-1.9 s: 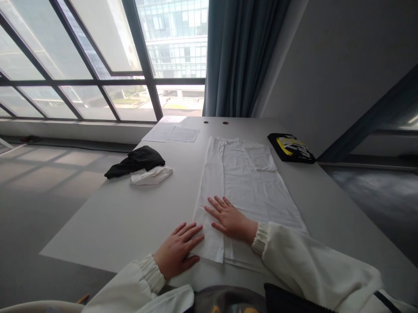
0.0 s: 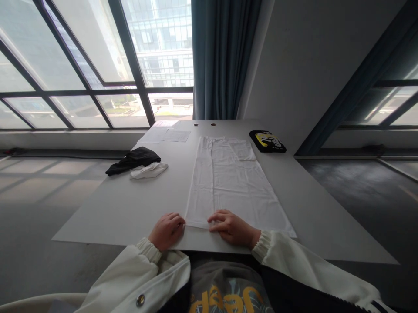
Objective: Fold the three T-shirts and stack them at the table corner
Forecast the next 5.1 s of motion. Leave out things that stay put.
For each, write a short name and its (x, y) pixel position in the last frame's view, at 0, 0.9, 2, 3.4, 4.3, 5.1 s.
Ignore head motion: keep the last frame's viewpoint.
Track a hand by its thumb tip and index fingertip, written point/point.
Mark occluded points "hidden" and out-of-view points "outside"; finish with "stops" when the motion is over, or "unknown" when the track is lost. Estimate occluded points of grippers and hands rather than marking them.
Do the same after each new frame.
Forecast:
left hand: (181, 224)/(185, 226) (209, 211)/(209, 198) (231, 207)/(233, 198) (290, 230)/(292, 232) (286, 225)/(284, 224) (267, 219)/(263, 220)
right hand: (221, 231)/(209, 233) (283, 199)/(276, 198) (278, 198)/(270, 195) (285, 191)/(278, 189) (270, 173)/(262, 170) (248, 151)/(246, 154)

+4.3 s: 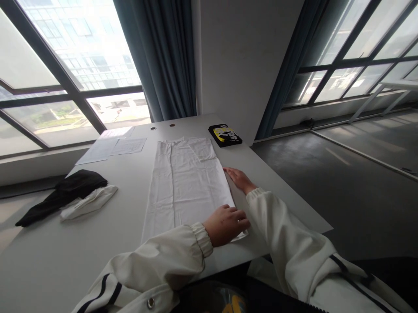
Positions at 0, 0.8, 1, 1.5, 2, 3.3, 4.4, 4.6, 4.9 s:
white T-shirt: (189, 183) (186, 184) (184, 185) (180, 189) (180, 189) (184, 188) (179, 186) stops
left hand: (244, 226)/(243, 226) (226, 227)/(223, 229) (217, 232)/(214, 234) (193, 245)/(189, 245) (195, 250)/(192, 242) (178, 229)/(180, 210) (178, 226)/(182, 210) (179, 225)/(182, 209) (180, 224)/(179, 207)
right hand: (228, 170)/(222, 168) (208, 150)/(207, 152) (199, 148)/(199, 148) (180, 165)/(181, 159) (183, 161)/(184, 156) (185, 146)/(189, 142) (182, 190)/(183, 178) (185, 211)/(184, 196) (187, 225)/(182, 209)

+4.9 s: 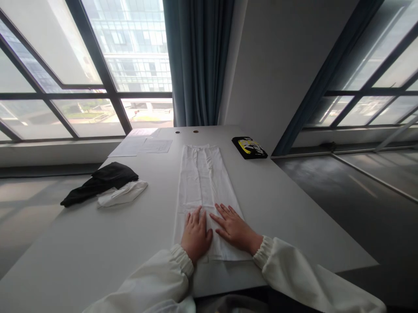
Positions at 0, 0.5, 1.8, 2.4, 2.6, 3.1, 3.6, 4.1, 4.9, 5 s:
white T-shirt: (205, 191) (208, 195) (209, 200) (211, 199) (211, 195) (208, 186) stops
left hand: (207, 230)/(207, 212) (193, 264)/(198, 237) (177, 249)/(181, 243) (176, 240)/(180, 239) (176, 228)/(180, 223) (182, 194)/(183, 193) (185, 196)/(183, 186) (208, 215)/(207, 199) (186, 201)/(181, 189) (184, 200)/(179, 189)
right hand: (215, 232)/(209, 215) (227, 266)/(215, 239) (246, 253)/(241, 245) (254, 239)/(250, 242) (250, 221)/(247, 225) (232, 186)/(230, 187) (230, 191)/(228, 185) (211, 212)/(211, 196) (225, 200)/(226, 189) (226, 200)/(227, 189)

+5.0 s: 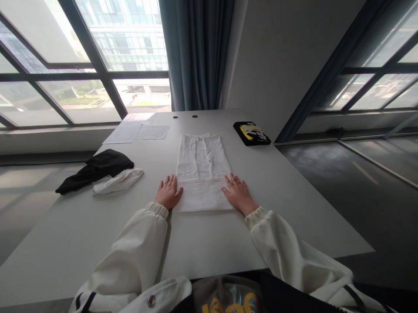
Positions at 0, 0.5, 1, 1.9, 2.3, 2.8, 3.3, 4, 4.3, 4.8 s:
white T-shirt: (203, 172) (203, 172) (203, 173) (204, 174) (205, 178) (208, 196) (207, 195) (207, 199) stops
left hand: (181, 188)/(176, 177) (180, 188)/(178, 175) (184, 214)/(184, 203) (175, 210)/(180, 205) (176, 213)/(180, 213) (174, 222)/(182, 212) (180, 189)/(182, 179) (184, 159)/(183, 154) (185, 154)/(184, 149) (183, 150)/(184, 145)
right hand: (223, 188)/(225, 177) (224, 190)/(225, 178) (230, 208)/(227, 200) (241, 205)/(232, 203) (244, 210)/(235, 211) (250, 222)/(239, 221) (239, 194)/(229, 188) (223, 162)/(221, 156) (219, 156)/(217, 151) (220, 147)/(218, 144)

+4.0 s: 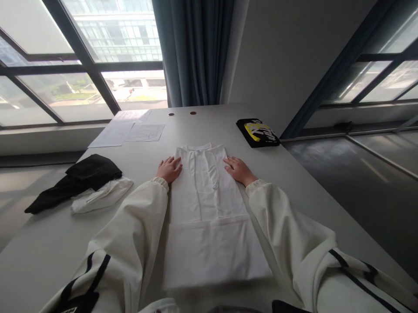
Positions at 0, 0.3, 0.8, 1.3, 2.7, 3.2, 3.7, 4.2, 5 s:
white T-shirt: (208, 210) (209, 213) (208, 215) (208, 207) (208, 223) (210, 222) (211, 225) (210, 221) (211, 224)
left hand: (181, 165)/(180, 158) (182, 158)/(181, 152) (180, 154)/(181, 147) (177, 150)/(178, 141) (173, 201)/(179, 200) (182, 189)/(185, 190) (200, 185)/(198, 171) (184, 185)/(178, 173) (176, 260)/(182, 235)
right hand: (225, 167)/(223, 160) (220, 159)/(218, 154) (222, 150)/(219, 146) (228, 149)/(225, 146) (233, 198)/(226, 198) (234, 187)/(224, 185) (206, 185)/(204, 172) (227, 178)/(230, 166) (254, 228)/(252, 226)

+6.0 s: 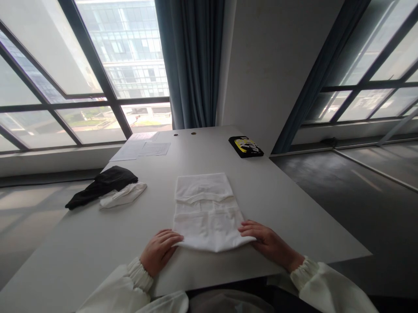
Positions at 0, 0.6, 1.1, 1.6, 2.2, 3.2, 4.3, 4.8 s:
white T-shirt: (208, 213) (210, 211) (207, 205) stops
left hand: (175, 247)/(184, 241) (168, 215)/(172, 211) (180, 187)/(180, 189) (179, 189)/(178, 192) (189, 195)/(190, 190) (190, 197)/(184, 187) (183, 199)/(181, 188) (183, 199)/(181, 188)
right hand: (248, 243)/(241, 239) (255, 201)/(249, 205) (230, 184)/(229, 188) (230, 185)/(230, 188) (227, 184)/(227, 179) (214, 193)/(216, 184) (226, 201)/(225, 188) (227, 199)/(225, 189)

